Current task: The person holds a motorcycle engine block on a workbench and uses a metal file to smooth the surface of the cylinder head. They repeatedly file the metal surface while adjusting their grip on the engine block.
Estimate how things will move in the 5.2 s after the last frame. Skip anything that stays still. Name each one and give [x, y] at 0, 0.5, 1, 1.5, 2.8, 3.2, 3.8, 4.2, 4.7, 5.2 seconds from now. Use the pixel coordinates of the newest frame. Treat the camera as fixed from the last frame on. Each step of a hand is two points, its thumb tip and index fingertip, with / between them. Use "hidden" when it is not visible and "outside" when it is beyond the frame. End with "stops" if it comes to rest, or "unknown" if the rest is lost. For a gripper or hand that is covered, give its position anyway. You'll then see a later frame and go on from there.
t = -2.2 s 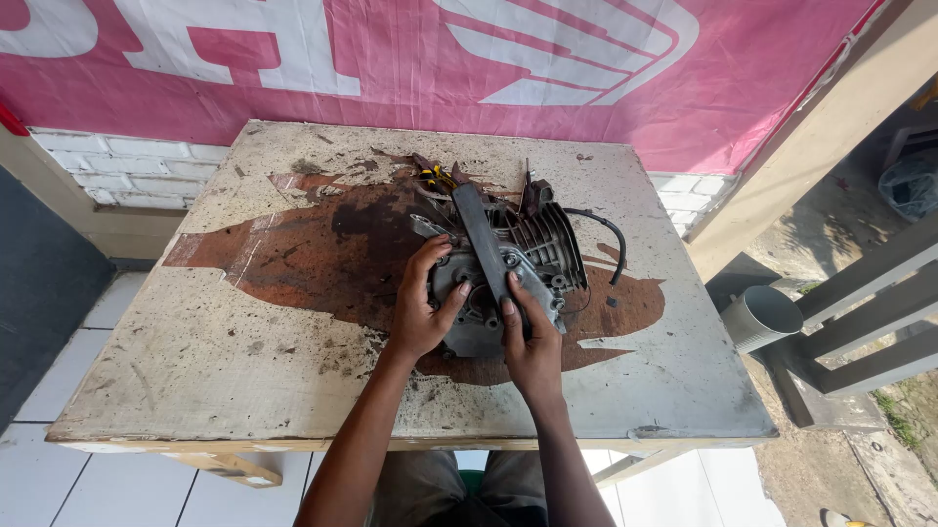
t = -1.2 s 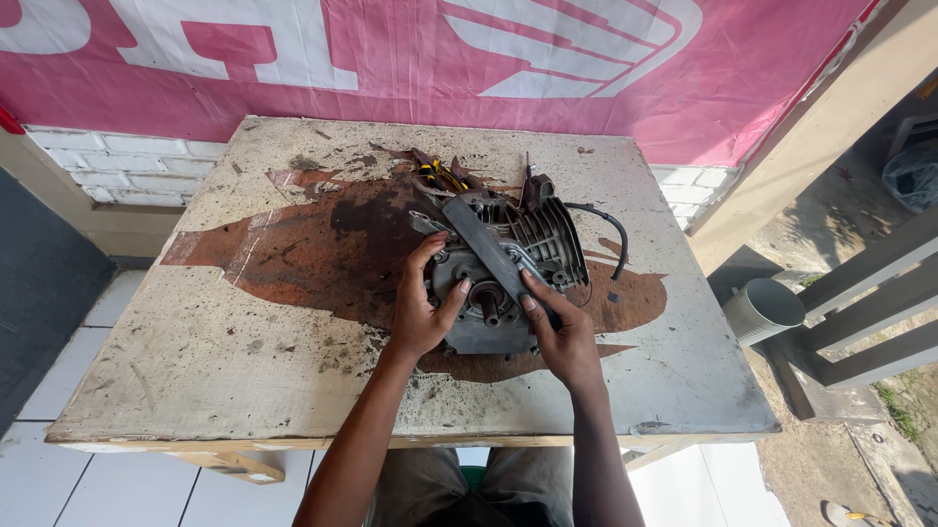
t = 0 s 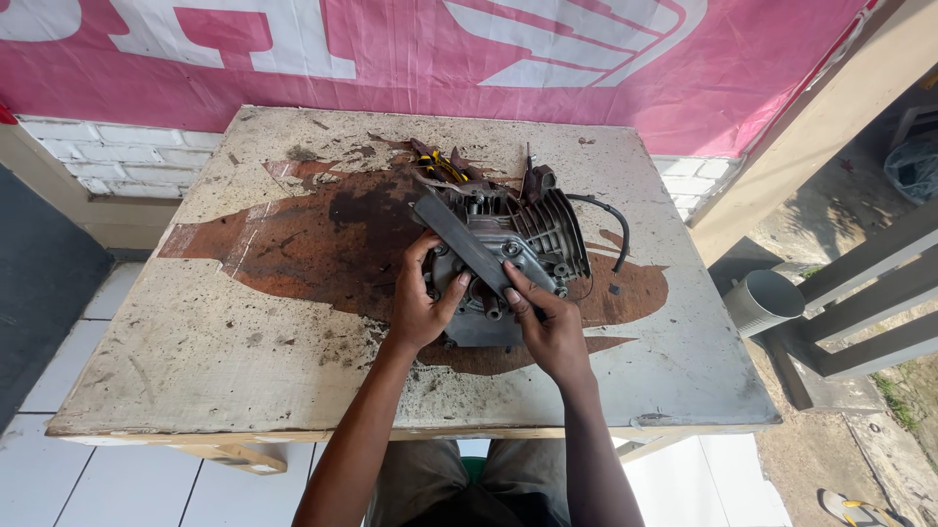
flat dark metal file: [473, 252] [485, 245] [487, 245] [491, 246] [501, 251] stops
right hand: [512, 297]/[507, 268] [524, 292]/[520, 263] [519, 297]/[512, 264] [524, 297]/[515, 265] [542, 296]/[534, 267] [539, 294]/[531, 266] [534, 296]/[526, 266] [545, 294]/[536, 267] [541, 296]/[533, 268] [538, 298]/[530, 270]

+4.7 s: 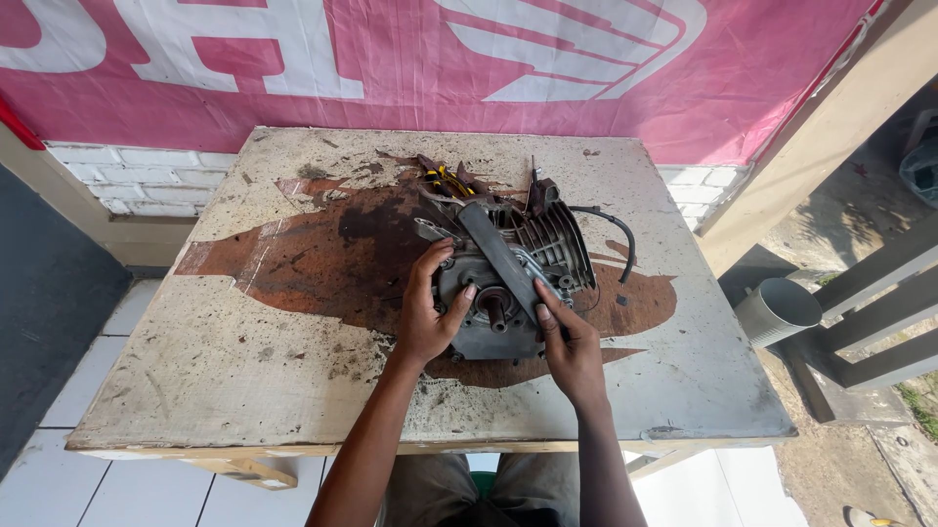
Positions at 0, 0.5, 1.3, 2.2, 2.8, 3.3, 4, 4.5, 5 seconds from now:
flat dark metal file: [506, 263] [501, 263] [487, 263] [499, 263] [488, 265] [498, 265] [477, 270] [579, 259] [517, 269]
right hand: [543, 308]/[535, 279] [540, 309]/[532, 282] [525, 308]/[520, 279] [539, 305]/[530, 278] [532, 312]/[523, 288] [537, 309]/[530, 283] [521, 311]/[512, 286] [604, 313]/[574, 317] [542, 316]/[534, 305]

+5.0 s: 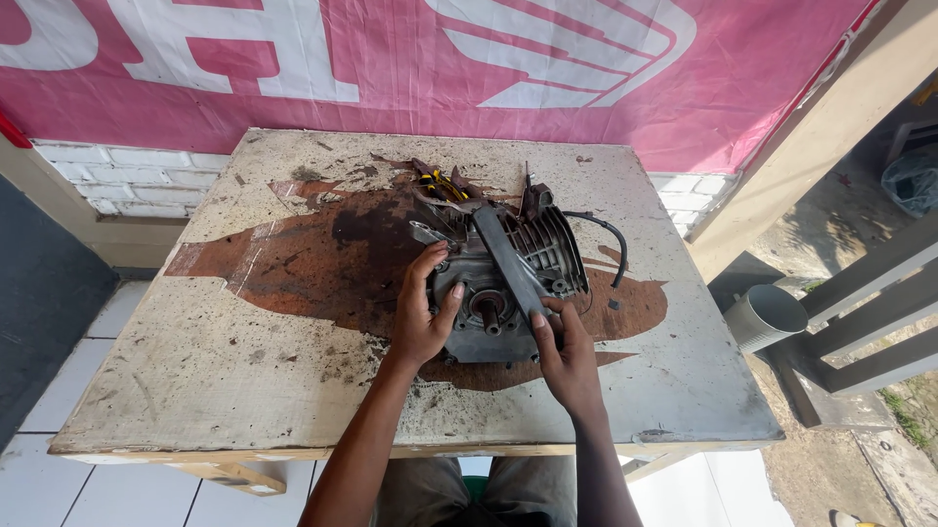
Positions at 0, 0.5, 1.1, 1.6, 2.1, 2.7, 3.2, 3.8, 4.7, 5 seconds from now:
flat dark metal file: [511, 271] [501, 275] [511, 284] [510, 282] [513, 295] [517, 298] [512, 297] [512, 292] [501, 267] [505, 274]
right hand: [537, 317]/[529, 306] [534, 313]/[530, 282] [538, 320]/[539, 290] [531, 323]/[534, 287] [527, 342]/[525, 307] [528, 346]/[528, 313] [524, 342]/[522, 310] [523, 336]/[524, 303] [516, 310]/[516, 277] [518, 318]/[519, 285]

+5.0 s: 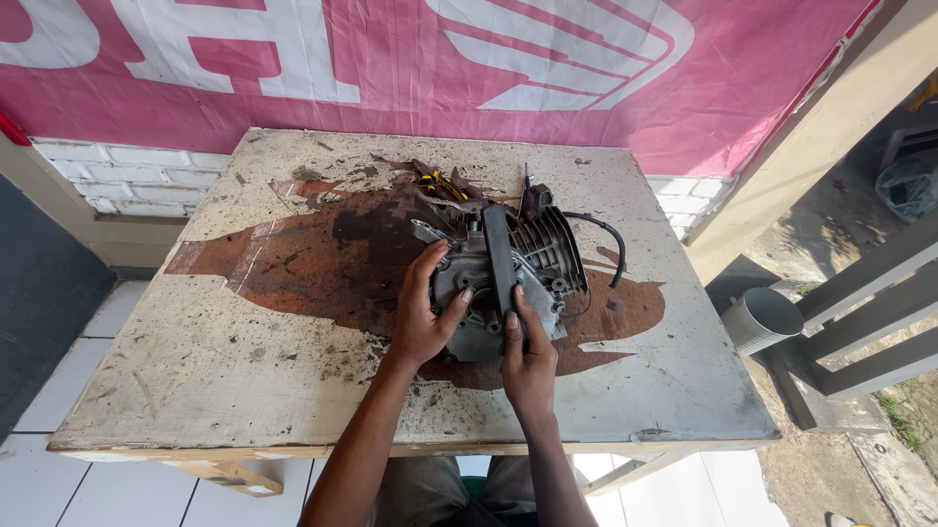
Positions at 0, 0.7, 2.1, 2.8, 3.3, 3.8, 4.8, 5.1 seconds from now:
right hand: [516, 316]/[517, 284] [508, 303]/[512, 270] [520, 333]/[525, 304] [512, 307]/[514, 273] stops

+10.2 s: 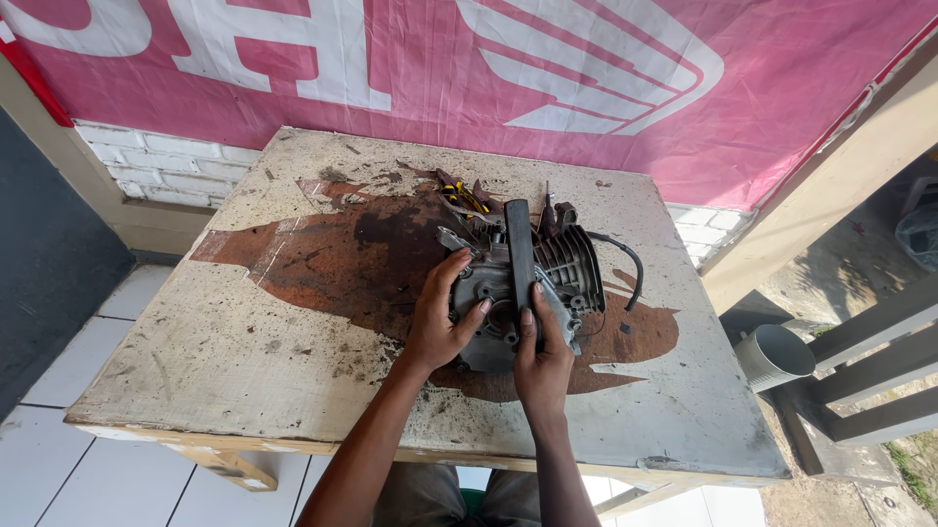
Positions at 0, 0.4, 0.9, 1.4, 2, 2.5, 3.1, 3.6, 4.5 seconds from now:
flat dark metal file: [523, 269] [525, 284] [525, 288] [528, 292] [523, 293] [528, 296] [522, 278] [521, 284] [527, 295]
right hand: [530, 314]/[538, 283] [533, 326]/[539, 295] [536, 331]/[540, 300] [539, 335]/[542, 304] [534, 335]/[539, 303] [534, 343]/[542, 315] [529, 330]/[536, 301] [534, 327]/[537, 295] [535, 340]/[540, 307]

